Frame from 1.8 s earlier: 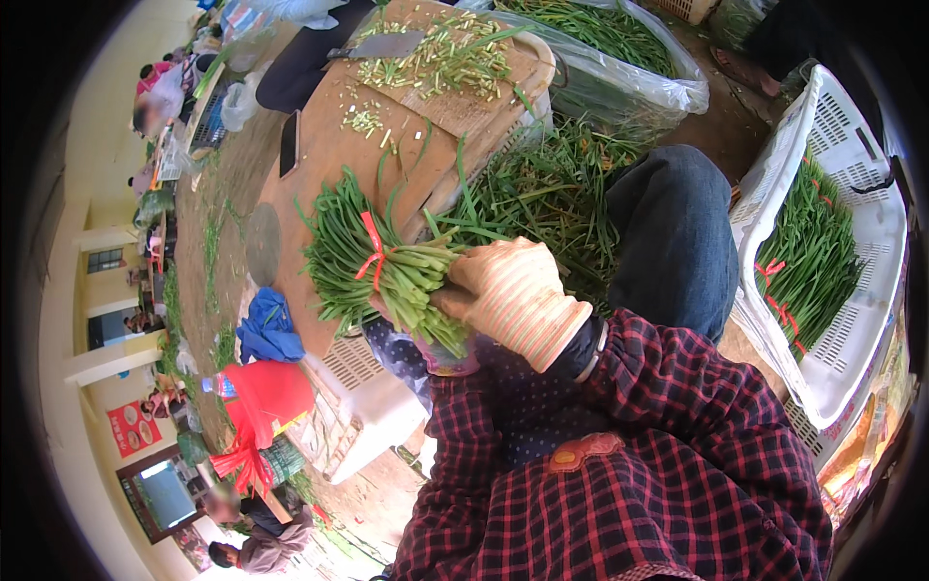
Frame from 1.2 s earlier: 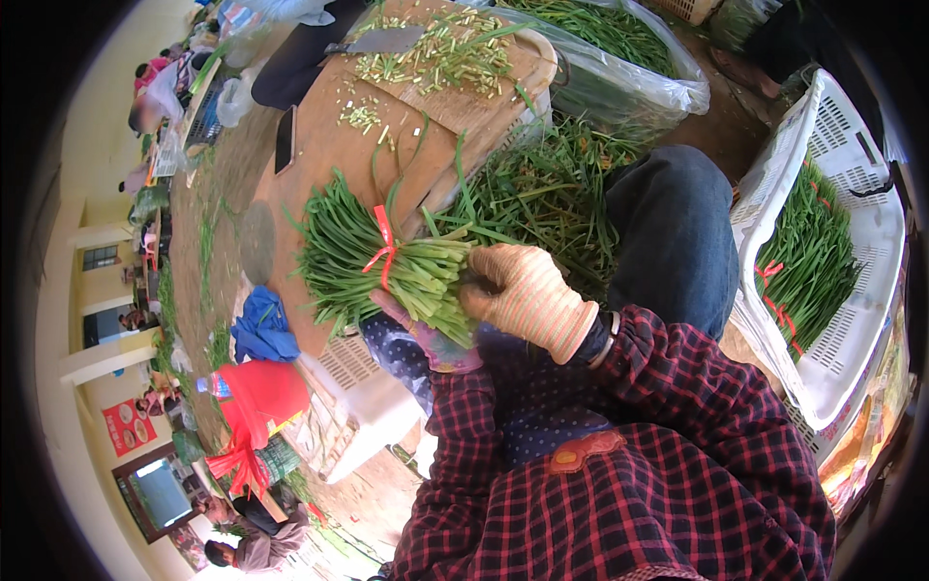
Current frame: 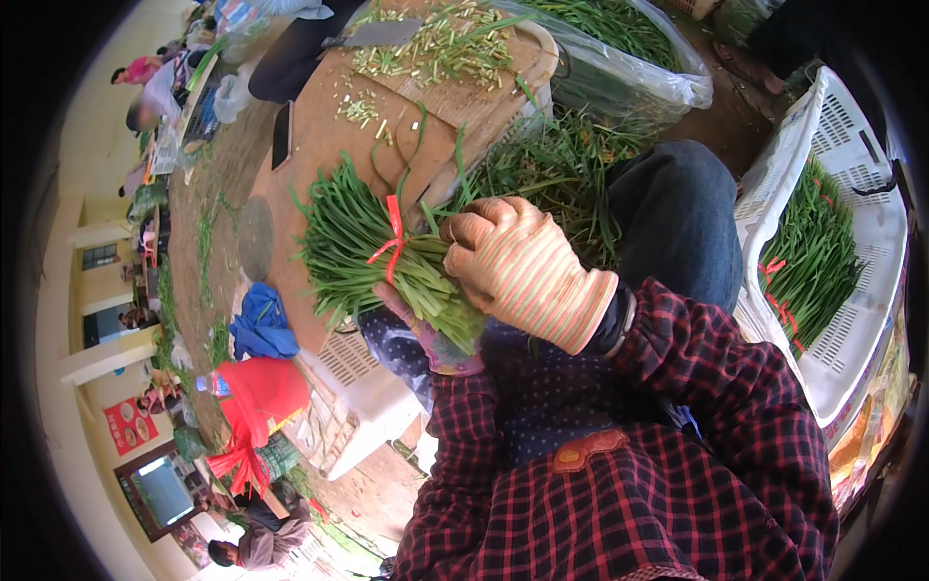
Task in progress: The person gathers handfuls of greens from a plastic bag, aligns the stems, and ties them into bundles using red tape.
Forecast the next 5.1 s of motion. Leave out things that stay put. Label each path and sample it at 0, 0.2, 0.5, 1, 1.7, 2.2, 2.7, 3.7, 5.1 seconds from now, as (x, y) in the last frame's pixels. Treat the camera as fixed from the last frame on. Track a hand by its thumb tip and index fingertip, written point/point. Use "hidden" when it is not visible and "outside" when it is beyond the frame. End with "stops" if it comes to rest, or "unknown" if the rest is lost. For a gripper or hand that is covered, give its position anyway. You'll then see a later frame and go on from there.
bundle of green chives tied with red tape: (380, 251) (387, 250) (389, 247) (394, 247) (401, 236) (401, 237) (409, 192) (431, 208) (453, 210)
left hand: (374, 295)/(411, 240) (381, 291)/(421, 236) (385, 287)/(423, 234) (395, 279)/(435, 232) (387, 285)/(435, 231) (415, 279)/(465, 237) (516, 285)/(512, 241) (455, 273)/(412, 248) (475, 287)/(435, 259)
right hand: (468, 284)/(464, 266) (483, 285)/(474, 264) (478, 278)/(467, 256) (489, 273)/(485, 261) (514, 310)/(509, 300) (537, 316)/(538, 308) (492, 237)/(477, 203) (524, 226)/(541, 166) (497, 254)/(507, 196)

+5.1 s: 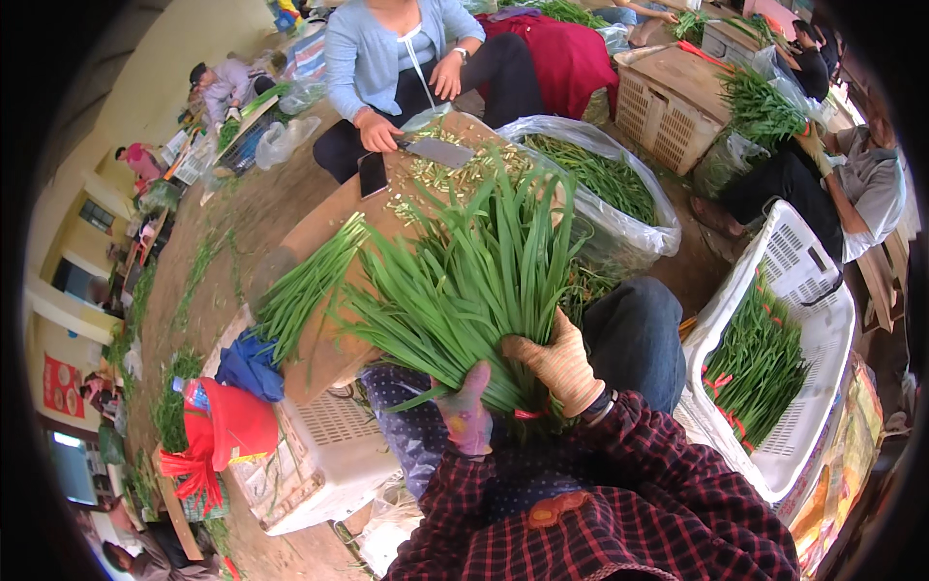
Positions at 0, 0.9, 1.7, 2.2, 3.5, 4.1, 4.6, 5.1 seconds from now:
bundle of green chives tied with red tape: (479, 305) (485, 311) (498, 310) (498, 311) (501, 312) (492, 329) (492, 325) (483, 330)
left hand: (482, 366)/(454, 340) (493, 357)/(448, 325) (500, 357)/(482, 337) (512, 361)/(490, 336) (496, 361)/(486, 340) (509, 361)/(482, 334) (513, 364)/(487, 338) (513, 363)/(491, 340)
right hand: (507, 342)/(519, 304) (513, 340)/(522, 306) (511, 338)/(517, 335) (504, 325)/(521, 304) (499, 368)/(516, 358) (492, 271)/(486, 263) (517, 290)/(519, 265) (502, 293)/(500, 278)

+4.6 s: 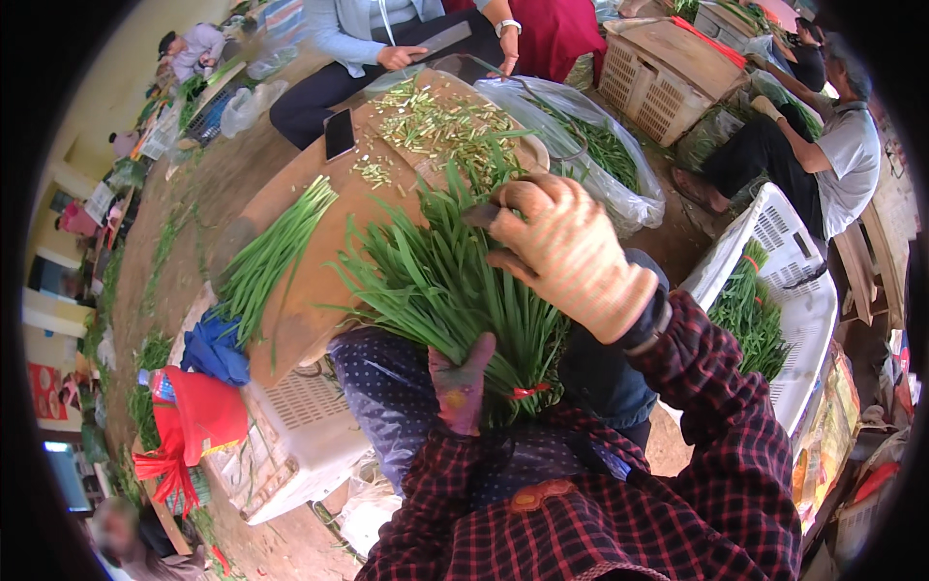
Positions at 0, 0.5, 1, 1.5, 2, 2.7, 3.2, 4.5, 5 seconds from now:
bundle of green chives tied with red tape: (467, 298) (457, 303) (463, 297) (463, 277) (454, 267) (466, 275) (442, 282) (453, 273) (421, 293)
left hand: (490, 340)/(462, 312) (490, 339)/(467, 314) (471, 336)/(447, 312) (478, 340)/(426, 309) (492, 317)/(451, 280) (467, 317)/(432, 286) (443, 322)/(417, 298) (469, 324)/(431, 299) (430, 319)/(405, 294)
right hand: (498, 261)/(500, 234) (482, 265)/(480, 249) (545, 294)/(547, 288) (477, 330)/(489, 283) (485, 293)/(475, 274) (490, 308)/(484, 291) (516, 279)/(520, 263) (494, 230)/(483, 217) (521, 334)/(534, 303)

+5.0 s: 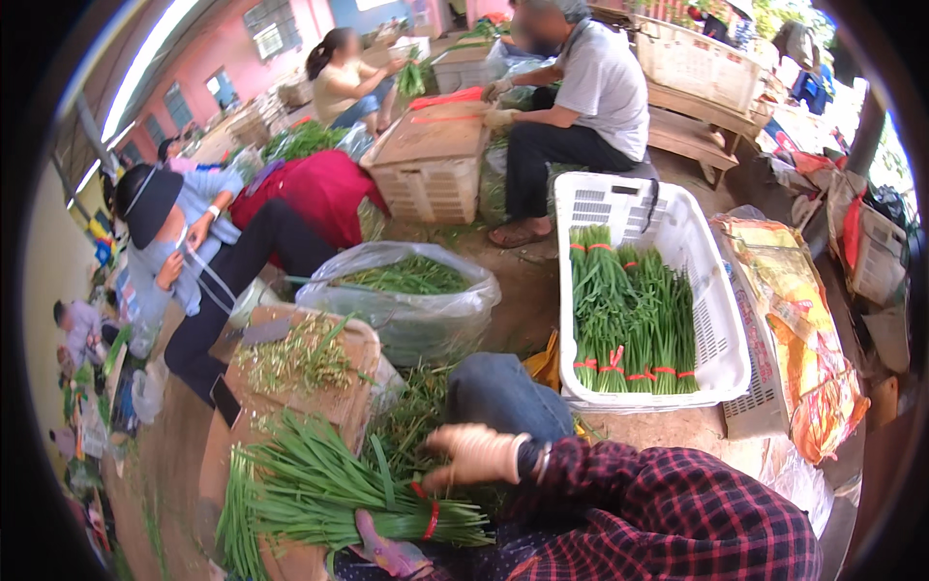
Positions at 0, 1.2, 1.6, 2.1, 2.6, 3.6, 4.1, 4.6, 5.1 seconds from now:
bundle of green chives tied with red tape: (348, 497) (368, 463) (372, 460) (370, 464) (363, 466) (383, 478) (366, 493) (373, 478) (356, 469)
left hand: (366, 512)/(341, 503) (399, 491)/(358, 495) (397, 489)/(365, 487) (400, 496)/(366, 490) (401, 501)/(368, 494) (399, 517)/(372, 504) (408, 509)/(383, 497) (392, 515)/(377, 504) (350, 517)/(330, 513)
right hand: (430, 482)/(428, 451) (412, 497)/(407, 482) (418, 492)/(412, 474) (416, 503)/(407, 485) (409, 500)/(403, 476) (415, 480)/(411, 465) (373, 492)/(347, 482) (392, 478)/(393, 483) (405, 502)/(402, 489)

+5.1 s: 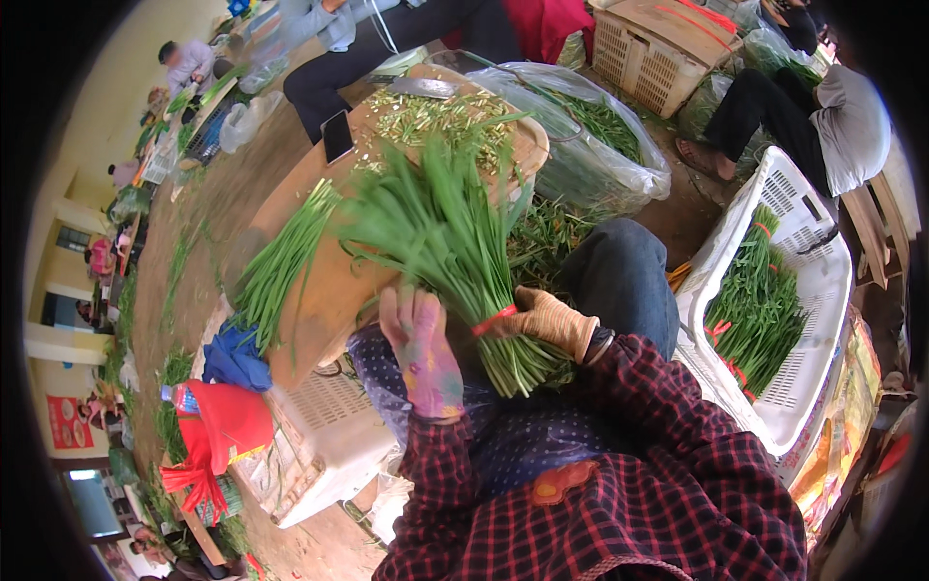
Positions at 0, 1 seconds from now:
left hand: (424, 306)/(402, 292) (488, 334)/(467, 300)
right hand: (490, 322)/(487, 306) (500, 306)/(498, 283)

